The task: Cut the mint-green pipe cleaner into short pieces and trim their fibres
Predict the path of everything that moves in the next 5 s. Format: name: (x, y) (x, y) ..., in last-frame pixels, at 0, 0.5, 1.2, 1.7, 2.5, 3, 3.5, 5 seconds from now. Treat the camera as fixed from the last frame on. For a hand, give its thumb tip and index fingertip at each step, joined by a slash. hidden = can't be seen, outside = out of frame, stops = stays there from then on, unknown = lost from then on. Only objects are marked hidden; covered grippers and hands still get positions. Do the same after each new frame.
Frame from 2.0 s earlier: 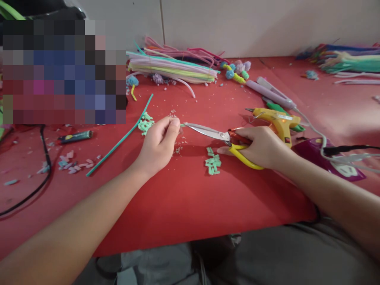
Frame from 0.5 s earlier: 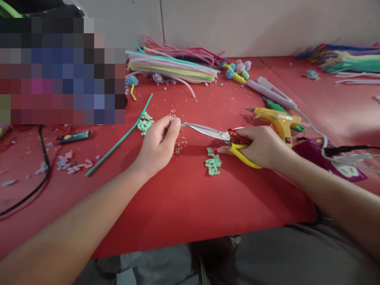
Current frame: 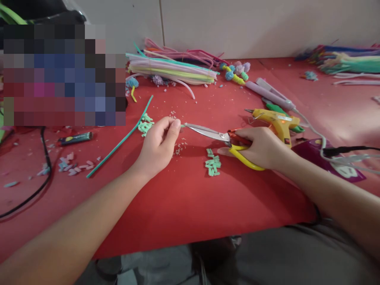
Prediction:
left hand: (180, 121)/(175, 137) (180, 121)/(173, 139) (181, 121)/(174, 139) (181, 122)/(175, 139) (182, 122)/(178, 139) (181, 122)/(174, 140) (181, 122)/(175, 140) (194, 152)/(196, 152)

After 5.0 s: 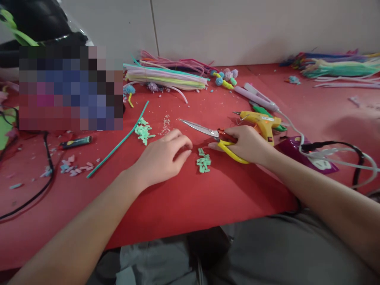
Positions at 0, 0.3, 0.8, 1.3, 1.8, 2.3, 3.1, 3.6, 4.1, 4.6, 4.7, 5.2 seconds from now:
yellow-handled scissors: (216, 135) (217, 132) (217, 132) (217, 132) (220, 129) (220, 128) (222, 121) (219, 125) (218, 124) (219, 137) (217, 137) (216, 138)
short mint-green pipe cleaner piece: (201, 150) (201, 150) (201, 150) (204, 152) (204, 147) (205, 145) (207, 143) (205, 145) (202, 143) (174, 125) stops
left hand: (186, 152)/(188, 152) (199, 151)/(202, 150) (193, 147)/(196, 147) (199, 150)/(198, 149) (199, 145)/(198, 147) (201, 144)/(198, 146) (200, 146)/(199, 148) (203, 146)/(201, 149) (198, 143)/(196, 150) (172, 123)/(171, 136) stops
right hand: (208, 147)/(236, 144) (208, 145)/(235, 142) (208, 144)/(235, 142) (207, 144)/(234, 142) (208, 141)/(236, 142) (205, 146)/(220, 155) (204, 144)/(218, 149) (203, 147)/(224, 150) (202, 144)/(218, 150) (210, 149)/(234, 146) stops

